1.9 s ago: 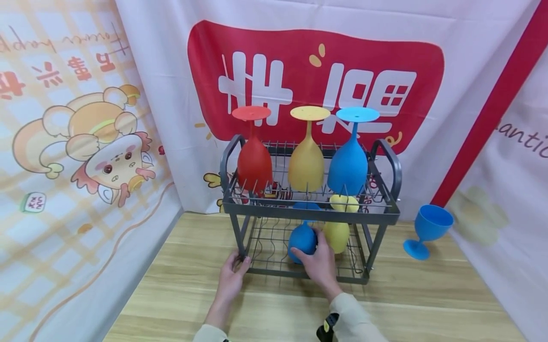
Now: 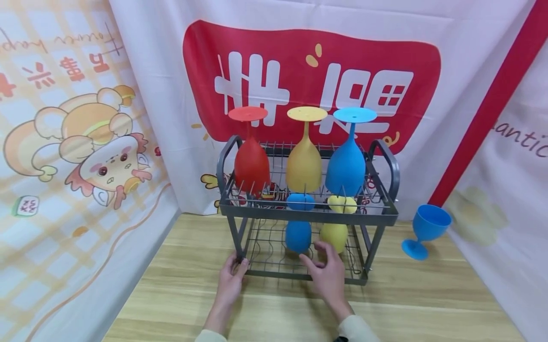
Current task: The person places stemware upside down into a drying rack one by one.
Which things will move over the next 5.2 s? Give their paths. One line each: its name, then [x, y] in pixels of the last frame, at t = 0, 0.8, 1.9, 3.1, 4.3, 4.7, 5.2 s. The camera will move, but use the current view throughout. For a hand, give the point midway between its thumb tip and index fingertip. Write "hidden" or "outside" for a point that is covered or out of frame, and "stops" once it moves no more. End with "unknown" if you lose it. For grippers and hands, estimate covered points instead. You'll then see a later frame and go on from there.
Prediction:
blue plastic goblet: [428, 229] [428, 229] [428, 229] [427, 233] [401, 263] [376, 269] [336, 275]
right hand: [304, 248] [379, 265] [428, 234] [429, 226] [398, 256] [370, 264] [329, 272]

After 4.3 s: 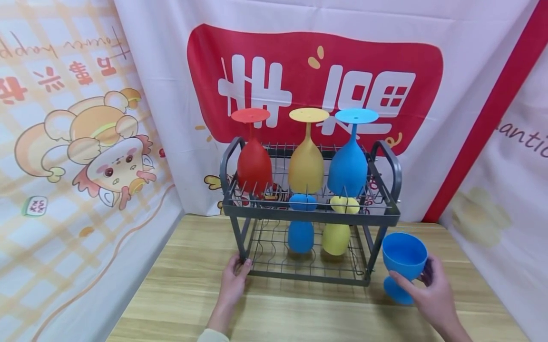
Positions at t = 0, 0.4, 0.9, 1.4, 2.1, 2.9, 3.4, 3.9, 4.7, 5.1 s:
blue plastic goblet: [403, 264] [378, 270] [338, 275] [315, 281] [311, 281] [300, 266] [299, 264] [298, 269] [282, 255] [272, 244]
left hand: [244, 255] [244, 256] [243, 255] [244, 255] [265, 260] [274, 257] [284, 271] [289, 278] [239, 257] [241, 257]
right hand: [401, 257] [372, 265] [331, 273] [302, 279] [297, 279] [299, 287] [301, 269] [293, 271] [279, 252] [268, 242]

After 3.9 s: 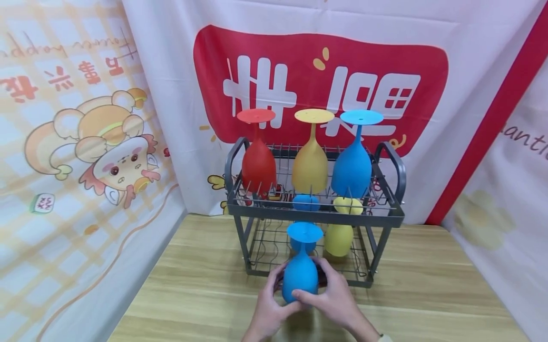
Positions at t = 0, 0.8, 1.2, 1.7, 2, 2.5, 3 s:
blue plastic goblet: [301, 269] [286, 255] [275, 244] [273, 238] [272, 233] [272, 227] [272, 227]
left hand: [292, 278] [242, 257] stops
right hand: [296, 271] [282, 252] [271, 242] [269, 239] stops

